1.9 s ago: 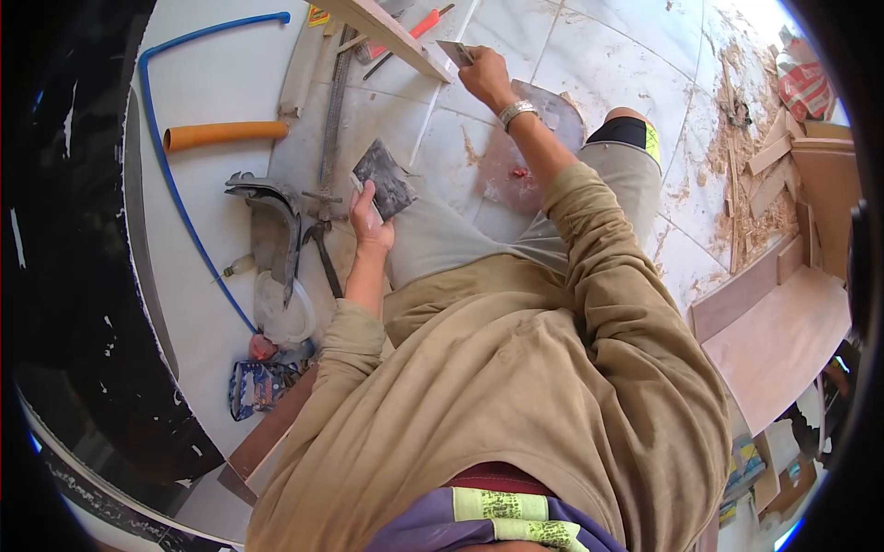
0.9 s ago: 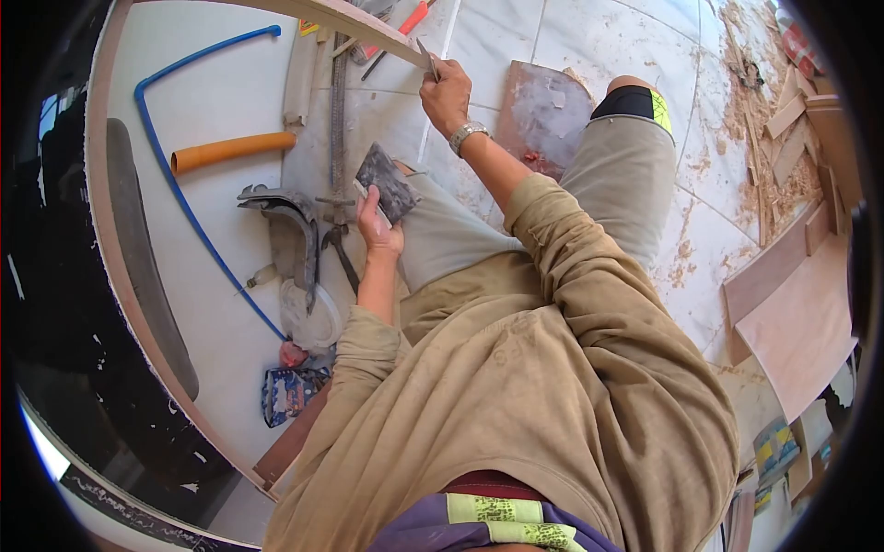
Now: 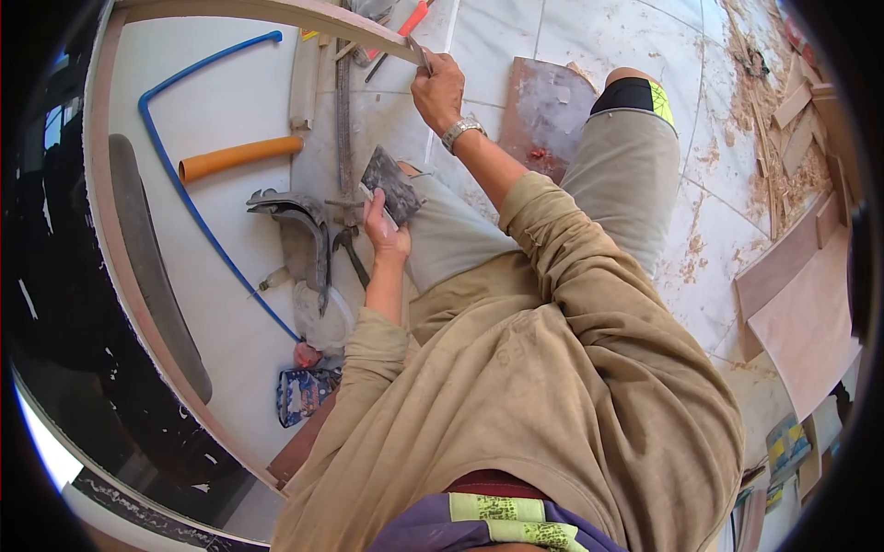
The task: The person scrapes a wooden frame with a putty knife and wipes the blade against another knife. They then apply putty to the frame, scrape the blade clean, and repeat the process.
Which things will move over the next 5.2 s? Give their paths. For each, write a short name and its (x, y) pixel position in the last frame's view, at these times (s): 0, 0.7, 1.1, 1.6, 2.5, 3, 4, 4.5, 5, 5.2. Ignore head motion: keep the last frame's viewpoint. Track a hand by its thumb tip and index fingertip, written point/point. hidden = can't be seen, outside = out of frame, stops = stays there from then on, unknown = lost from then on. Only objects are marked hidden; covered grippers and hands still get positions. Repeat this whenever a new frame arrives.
wide metal putty knife: (418, 55) (414, 57) (426, 58) (432, 56) (417, 57) (437, 61) (411, 15) (452, 118) (412, 151) (464, 96)
wide gray stained putty knife: (391, 186) (391, 188) (390, 188) (391, 186) (390, 189) (390, 189) (393, 181) (333, 160) (348, 151) (333, 169)
left hand: (377, 189)/(377, 179) (377, 190)/(378, 181) (377, 190)/(378, 181) (377, 190)/(380, 180) (377, 192)/(377, 181) (374, 190)/(376, 181) (380, 185)/(386, 180) (313, 163)/(318, 142) (323, 157)/(311, 137) (316, 176)/(316, 164)
right hand: (424, 69)/(416, 49) (413, 76)/(407, 54) (428, 74)/(422, 57) (431, 71)/(425, 54) (415, 73)/(409, 56) (434, 62)/(432, 58) (428, 30)/(411, 18) (489, 129)/(453, 117) (457, 147)/(430, 148) (471, 106)/(460, 101)

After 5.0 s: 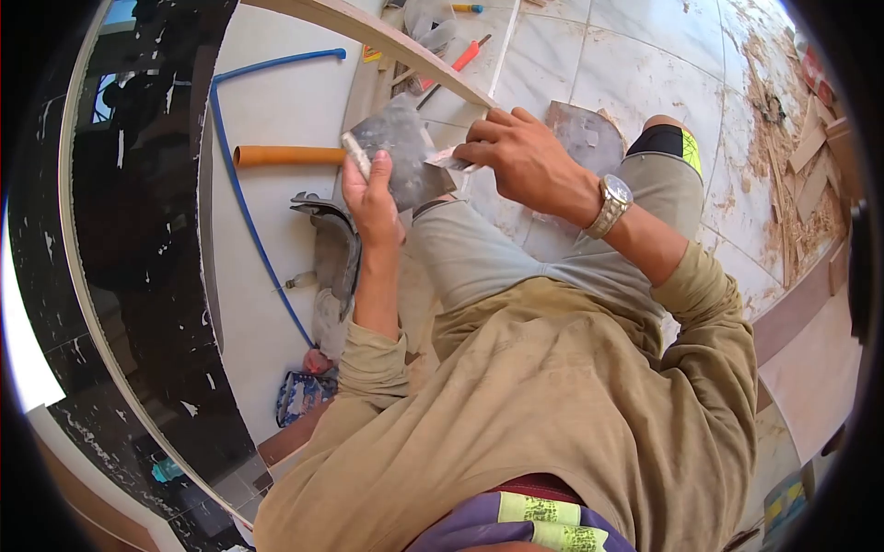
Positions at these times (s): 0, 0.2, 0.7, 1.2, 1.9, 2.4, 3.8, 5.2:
wide metal putty knife: (453, 159) (501, 122) (537, 129) (520, 128) (490, 88) (468, 24) outside outside
wide gray stained putty knife: (399, 153) (381, 175) (432, 194) (424, 197) (423, 196) (422, 199) (449, 178) (432, 176)
left hand: (378, 154)/(370, 136) (365, 177)/(366, 168) (414, 195)/(416, 187) (406, 199)/(409, 196) (409, 202)/(412, 201) (410, 204)/(412, 205) (427, 170)/(433, 154) (415, 172)/(410, 175)
right hand: (491, 160)/(468, 159) (506, 131)/(498, 126) (540, 121)/(541, 118) (527, 120)/(528, 115) (488, 84)/(486, 82) (469, 13)/(465, 21) outside outside

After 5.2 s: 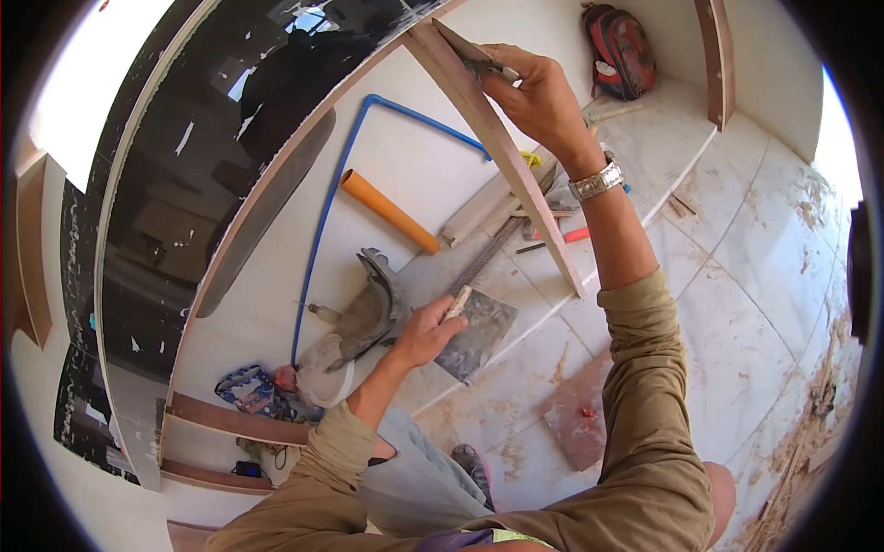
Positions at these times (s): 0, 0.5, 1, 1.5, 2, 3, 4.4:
wide metal putty knife: (472, 52) (500, 58) (501, 68) (490, 62) (493, 50) (461, 46) (504, 60)
wide gray stained putty knife: (475, 334) (486, 329) (481, 331) (480, 332) (480, 332) (477, 334) (464, 303)
left hand: (463, 320)/(458, 318) (475, 316)/(467, 314) (469, 318)/(460, 320) (468, 318)/(460, 319) (468, 318)/(457, 318) (468, 319)/(456, 322) (448, 289)/(458, 279)
right hand: (487, 76)/(470, 52) (511, 86)/(472, 49) (508, 98)/(465, 66) (502, 91)/(458, 63) (500, 90)/(453, 57) (471, 72)/(435, 37) (525, 87)/(488, 57)

